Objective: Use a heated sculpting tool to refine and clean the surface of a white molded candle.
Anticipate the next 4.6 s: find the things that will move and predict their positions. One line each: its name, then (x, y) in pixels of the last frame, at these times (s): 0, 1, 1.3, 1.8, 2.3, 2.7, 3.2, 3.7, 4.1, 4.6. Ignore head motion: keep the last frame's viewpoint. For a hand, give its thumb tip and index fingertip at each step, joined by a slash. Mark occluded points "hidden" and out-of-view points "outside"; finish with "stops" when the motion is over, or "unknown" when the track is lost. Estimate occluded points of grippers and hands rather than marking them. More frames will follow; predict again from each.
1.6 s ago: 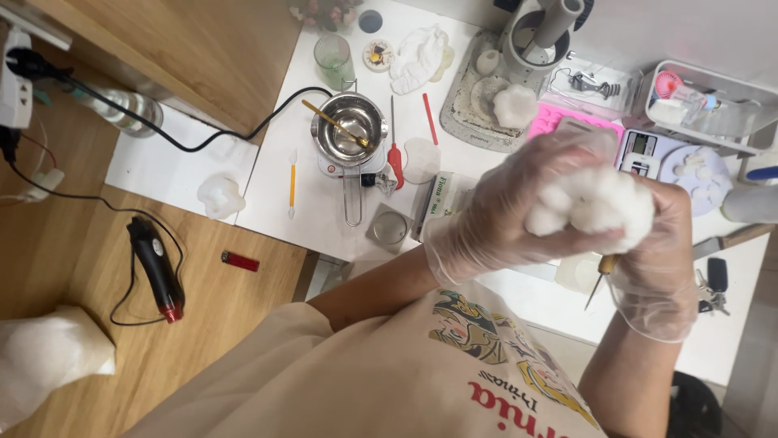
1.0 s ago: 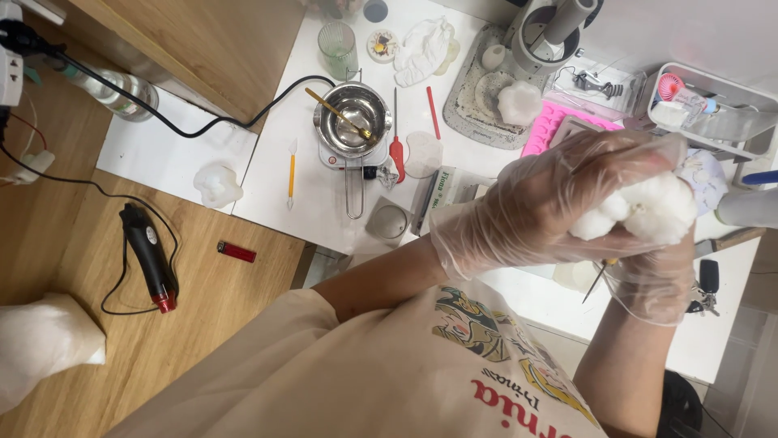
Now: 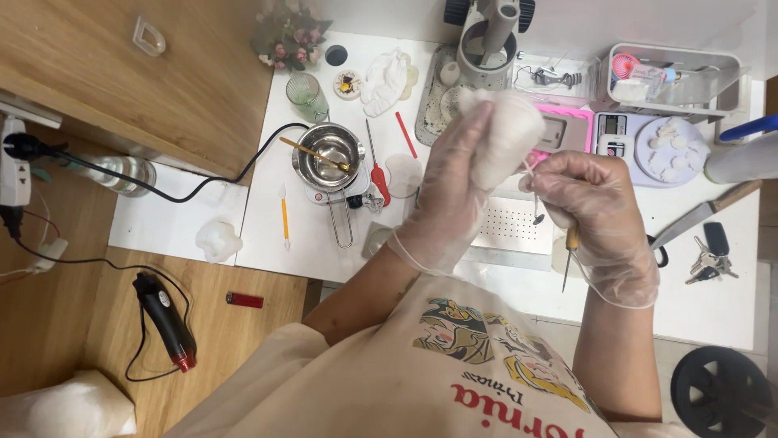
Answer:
white molded candle: (504, 137) (494, 188) (451, 185) (475, 218) (473, 244) (459, 241) (446, 241) (425, 228) (394, 216) (422, 214)
wooden-handled needle tool: (570, 247) (614, 253) (614, 252) (585, 247) (585, 240) (589, 242) (565, 244) (526, 202) (483, 179) (517, 214)
candle wick with metal tab: (532, 186) (570, 178) (571, 169) (532, 183) (522, 183) (516, 180) (524, 184) hidden hidden hidden
left hand: (481, 116)/(505, 108) (477, 174)/(500, 170) (435, 165)/(471, 164) (457, 211)/(506, 195) (463, 245)/(518, 225) (436, 244)/(507, 241) (421, 221)/(501, 239) (404, 221)/(478, 213) (368, 209)/(440, 190) (407, 196)/(466, 197)
right hand: (542, 179)/(536, 176) (580, 181)/(571, 185) (581, 182)/(574, 184) (542, 174)/(532, 172) (531, 182)/(519, 181) (532, 197)/(504, 191) (532, 211)/(517, 208) (505, 155)/(496, 162) (487, 185)/(490, 180) (493, 186)/(510, 155)

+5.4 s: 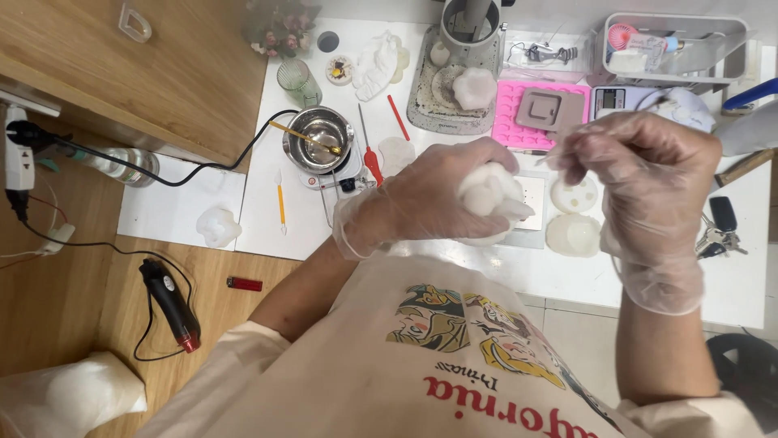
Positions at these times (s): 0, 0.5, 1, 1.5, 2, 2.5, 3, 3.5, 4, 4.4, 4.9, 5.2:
white molded candle: (489, 198) (510, 177) (513, 176) (503, 169) (506, 173) (487, 203) (486, 198) (491, 200) (498, 204) hidden hidden hidden
candle wick with metal tab: (577, 144) (586, 157) (599, 186) (589, 201) (578, 200) (666, 185) (607, 205) (565, 198) (566, 188) stops
left hand: (503, 225)/(512, 167) (527, 203)/(536, 141) (533, 214)/(542, 146) (524, 198)/(528, 135) (523, 198)/(530, 139) (496, 214)/(496, 182) (499, 216)/(487, 166) (525, 203)/(521, 192) (533, 210)/(527, 179) (528, 200)/(527, 195) (526, 200)/(526, 197) (531, 199)/(523, 191)
right hand: (607, 136)/(596, 147) (560, 166)/(583, 171) (554, 176)/(576, 177) (570, 175)/(562, 165) (562, 186)/(555, 170) (626, 177)/(631, 166) (592, 204)/(595, 193) (543, 203)/(540, 192) (547, 192)/(546, 192) (548, 202)/(549, 188) (549, 199)/(550, 184) (553, 188)/(550, 182)

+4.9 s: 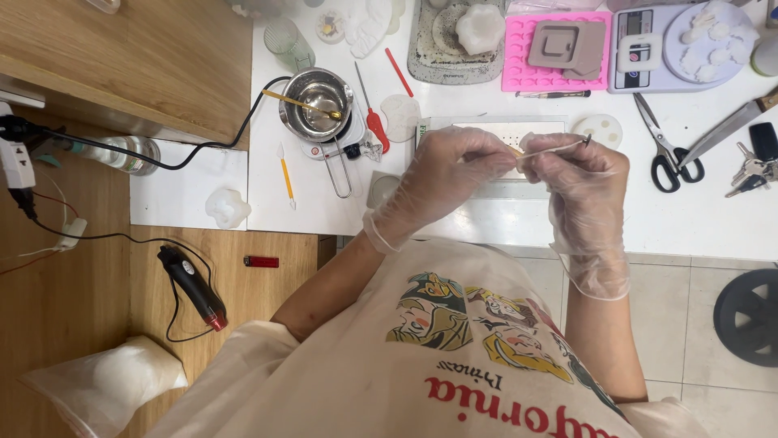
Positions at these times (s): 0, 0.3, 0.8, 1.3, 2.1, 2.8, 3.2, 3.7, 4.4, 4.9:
candle wick with metal tab: (554, 148) (554, 146) (541, 150) (528, 150) (529, 156) (529, 144) (524, 149) (490, 159) (509, 158) (523, 156)
left hand: (510, 163)/(511, 160) (514, 162)/(506, 154) (504, 161)/(495, 154) (502, 160)/(511, 166) (495, 165)/(502, 166) (492, 170)/(492, 150) (491, 165)/(487, 161) (476, 190)/(465, 144) (477, 192)/(466, 138) (473, 175)/(477, 152)
right hand: (535, 161)/(535, 145) (539, 149)/(535, 143) (528, 158)/(526, 143) (518, 154)/(519, 142) (515, 164)/(510, 152) (520, 149)/(518, 150) (514, 158)/(512, 152) (488, 161)/(492, 156) (482, 168)/(481, 159) (519, 154)/(521, 152)

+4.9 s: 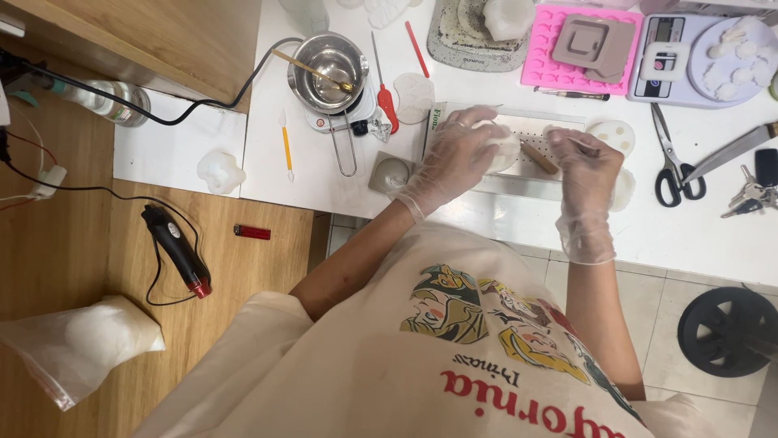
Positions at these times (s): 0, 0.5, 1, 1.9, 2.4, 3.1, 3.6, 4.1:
white molded candle: (501, 151) (508, 151) (501, 151) (497, 84) (502, 70) (458, 70) (491, 71) (492, 73)
wooden-handled needle tool: (535, 156) (535, 156) (535, 156) hidden hidden (561, 241) (695, 126) (662, 143)
candle wick with metal tab: (576, 141) (569, 190) (562, 236) stops
left hand: (495, 153)/(505, 128) (506, 182)/(508, 112) (501, 172)/(497, 122) (491, 126)/(495, 32) (491, 114)/(487, 16) (462, 97)/(444, 15) (483, 111)/(484, 7) (485, 106)/(483, 14)
right hand: (550, 135)/(552, 133) (563, 161)/(573, 159) (582, 167)/(583, 150) (528, 164)/(539, 161) (606, 138)/(611, 115) (576, 266)/(536, 157) (623, 83)/(620, 85) (612, 91)/(575, 114)

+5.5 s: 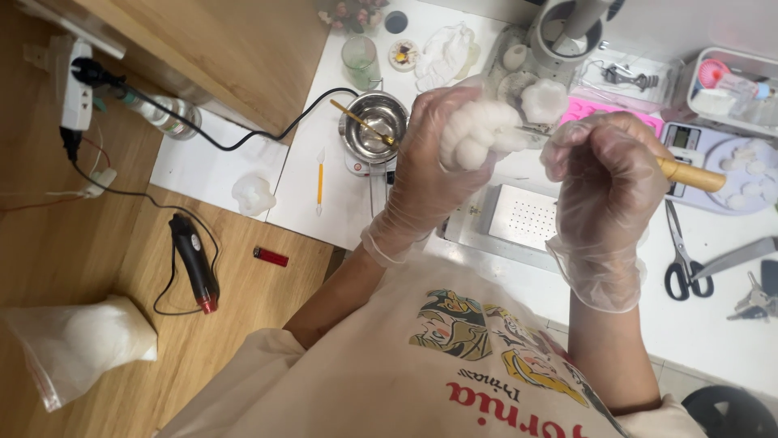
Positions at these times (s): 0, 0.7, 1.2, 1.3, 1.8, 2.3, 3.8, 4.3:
white molded candle: (481, 134) (383, 129) (357, 127) (353, 125) (379, 147) (543, 174) (557, 155) (564, 153)
wooden-handled needle tool: (675, 170) (459, 125) (440, 115) (447, 115) (568, 174) (691, 281) (612, 240) (622, 235)
left hand: (494, 152)/(477, 93) (382, 154)/(384, 109) (361, 146)/(360, 109) (355, 142)/(353, 104) (389, 163)/(377, 112) (545, 198)/(561, 143) (535, 134)/(579, 144) (540, 129)/(584, 137)
right hand: (612, 139)/(590, 154) (424, 123)/(426, 127) (409, 117)/(410, 119) (419, 115)/(419, 117) (531, 155)/(529, 154) (669, 249)/(642, 252) (582, 206)/(606, 213) (592, 203)/(613, 211)

